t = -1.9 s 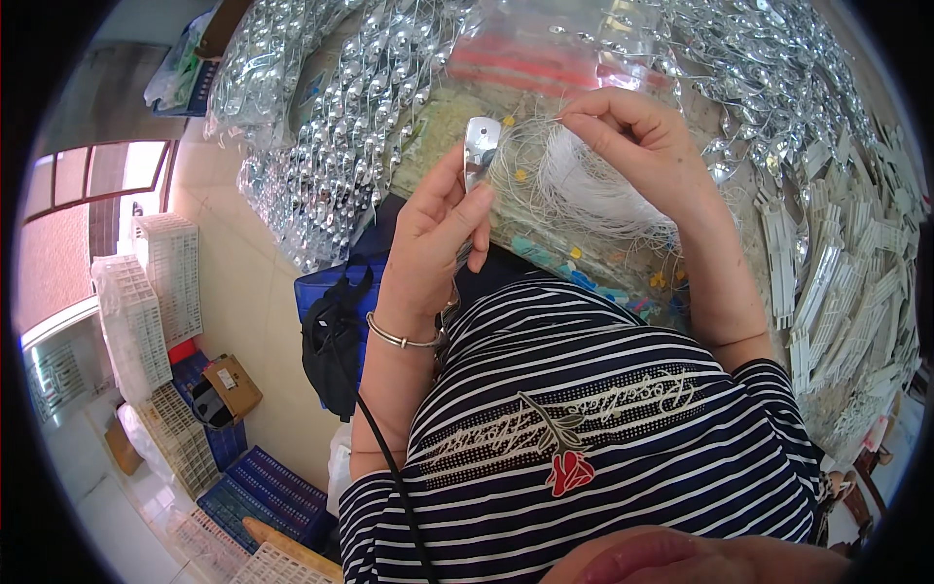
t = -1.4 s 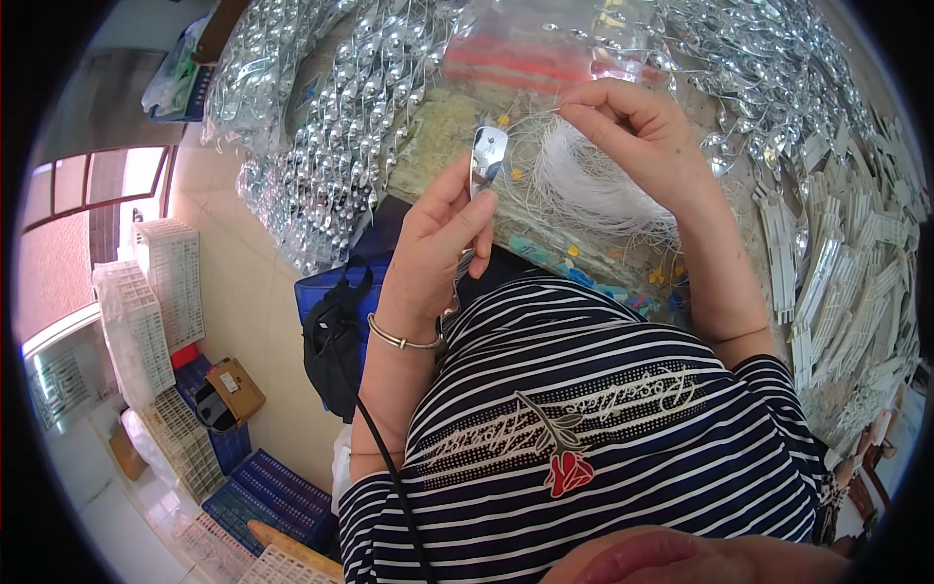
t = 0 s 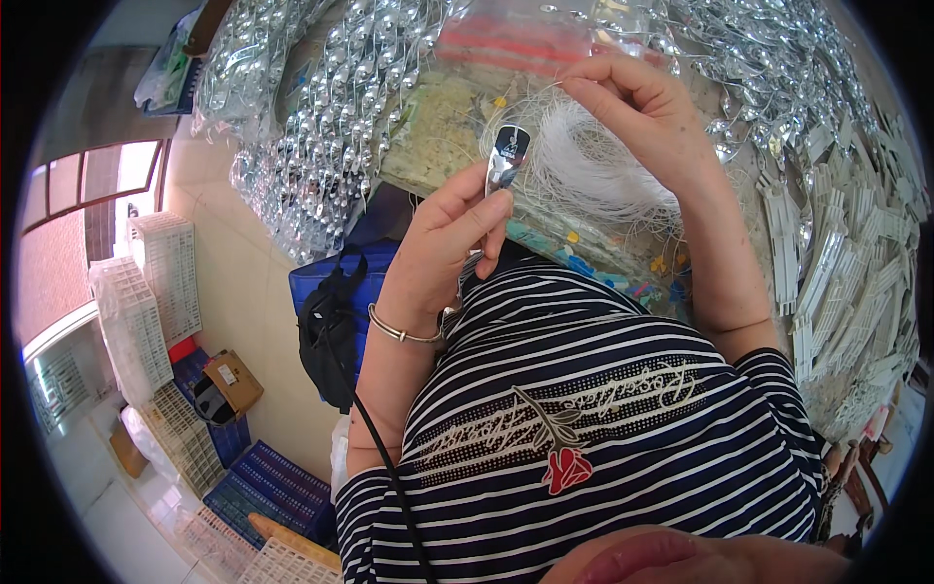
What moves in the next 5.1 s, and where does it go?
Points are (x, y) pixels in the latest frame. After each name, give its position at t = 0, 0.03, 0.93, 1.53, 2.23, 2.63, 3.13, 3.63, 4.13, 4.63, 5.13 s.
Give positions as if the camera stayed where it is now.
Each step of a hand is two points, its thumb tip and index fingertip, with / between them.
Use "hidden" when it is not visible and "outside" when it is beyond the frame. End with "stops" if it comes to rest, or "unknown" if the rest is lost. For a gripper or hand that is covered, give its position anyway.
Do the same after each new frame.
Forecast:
twisted shiny silver strip: (490, 201) (490, 202) (467, 190) (483, 199) (498, 215) (473, 218) (462, 217) (432, 228) hidden hidden hidden
single thin white string: (555, 83) (555, 84) (525, 128) (517, 139) (534, 144) (503, 175) (495, 178) (520, 137) (537, 171) (536, 158) (540, 156)
left hand: (505, 197)/(518, 166) (505, 197)/(518, 167) (481, 187)/(490, 157) (505, 208)/(492, 139) (515, 234)/(518, 167) (519, 209)/(516, 159) (459, 187)/(470, 177) (426, 188)/(437, 175) (522, 192)/(533, 179) (514, 193)/(527, 180) (516, 187)/(528, 175)
right hand: (577, 93)/(566, 87) (577, 93)/(566, 87) (550, 135)/(544, 127) (542, 146)/(536, 138) (548, 129)/(537, 131) (525, 173)/(513, 173) (537, 164)/(525, 156) (601, 102)/(595, 90) (556, 163)/(550, 152) (565, 143)/(558, 137) (563, 145)/(556, 132)

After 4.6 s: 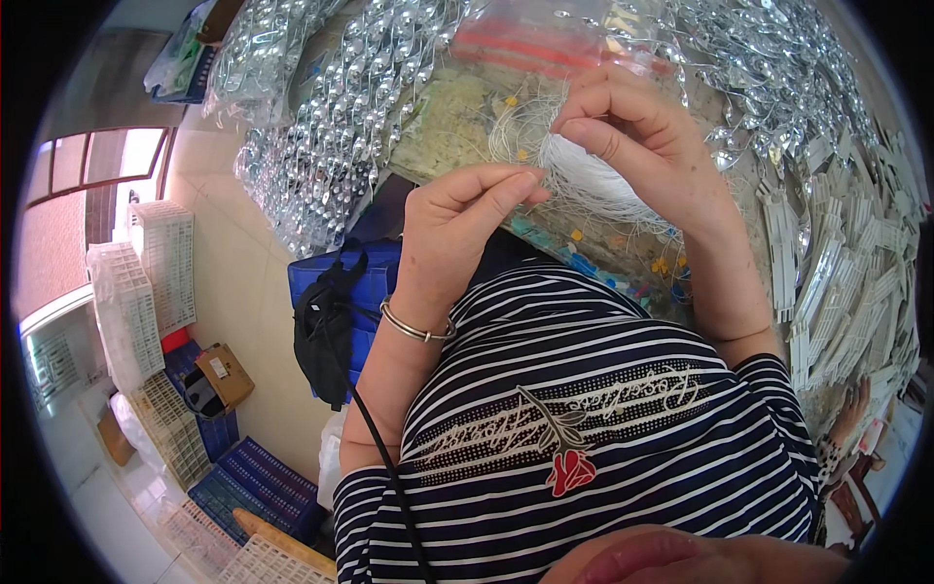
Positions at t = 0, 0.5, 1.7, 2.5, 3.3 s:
single thin white string: (546, 150) (550, 148) (544, 157) (551, 148) (527, 143)
left hand: (523, 183)/(536, 172) (525, 177)/(537, 168) (538, 189)/(545, 181) (537, 168)/(541, 149) (504, 170)/(509, 152)
right hand: (575, 136)/(568, 130) (573, 138)/(567, 126) (563, 146)/(560, 141) (566, 137)/(557, 135) (570, 132)/(545, 135)

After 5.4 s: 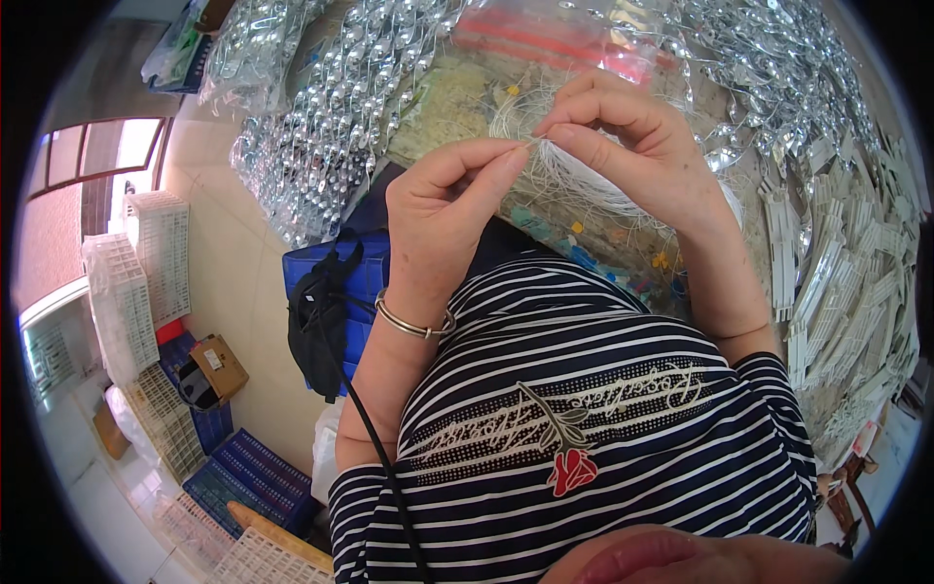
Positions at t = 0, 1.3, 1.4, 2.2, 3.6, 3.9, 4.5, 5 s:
right hand: (564, 141)/(548, 133) (556, 152)/(541, 135) (556, 150)/(542, 136) (567, 126)/(567, 125) (559, 144)/(551, 141) (547, 160)/(537, 150) (548, 145)/(547, 145) (557, 131)/(547, 127)

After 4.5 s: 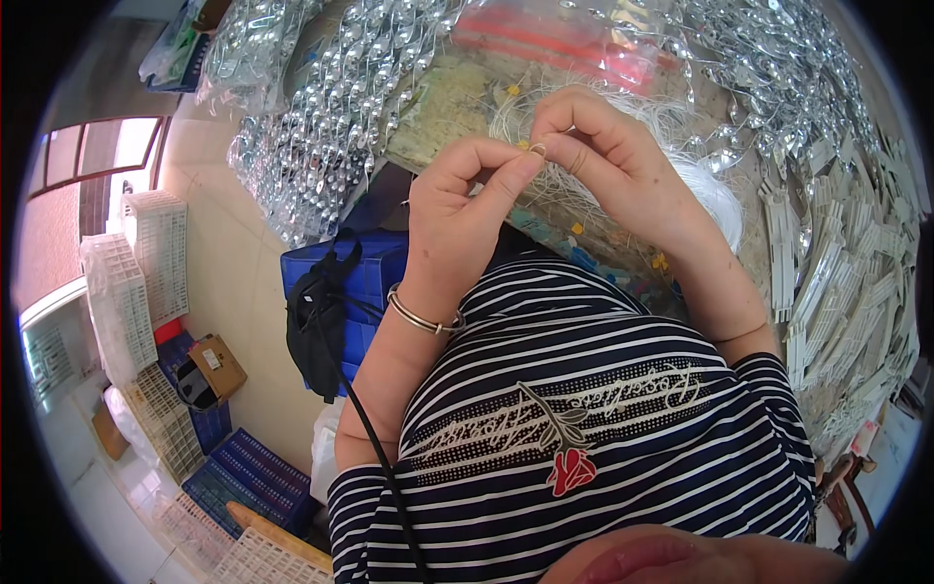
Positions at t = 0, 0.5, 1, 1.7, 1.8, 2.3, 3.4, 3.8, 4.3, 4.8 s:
single thin white string: (540, 149) (536, 137) (520, 146) (530, 144) (532, 147) (523, 154) (534, 151) (540, 150) (537, 130) (597, 138)
left hand: (528, 166)/(525, 167) (525, 168)/(526, 160) (515, 166)/(516, 156) (524, 164)/(524, 156) (521, 163)/(525, 153) (514, 171)/(515, 159) (518, 170)/(518, 158) (511, 174)/(515, 164) (474, 174)/(479, 168) (516, 221)/(527, 182)
right hand: (550, 147)/(549, 146) (559, 133)/(549, 129) (551, 155)/(542, 140) (553, 155)/(554, 146) (549, 154)/(550, 146) (537, 155)/(534, 146) (551, 139)/(540, 141) (577, 113)/(569, 128) (599, 98)/(594, 114) (675, 55)/(659, 69)

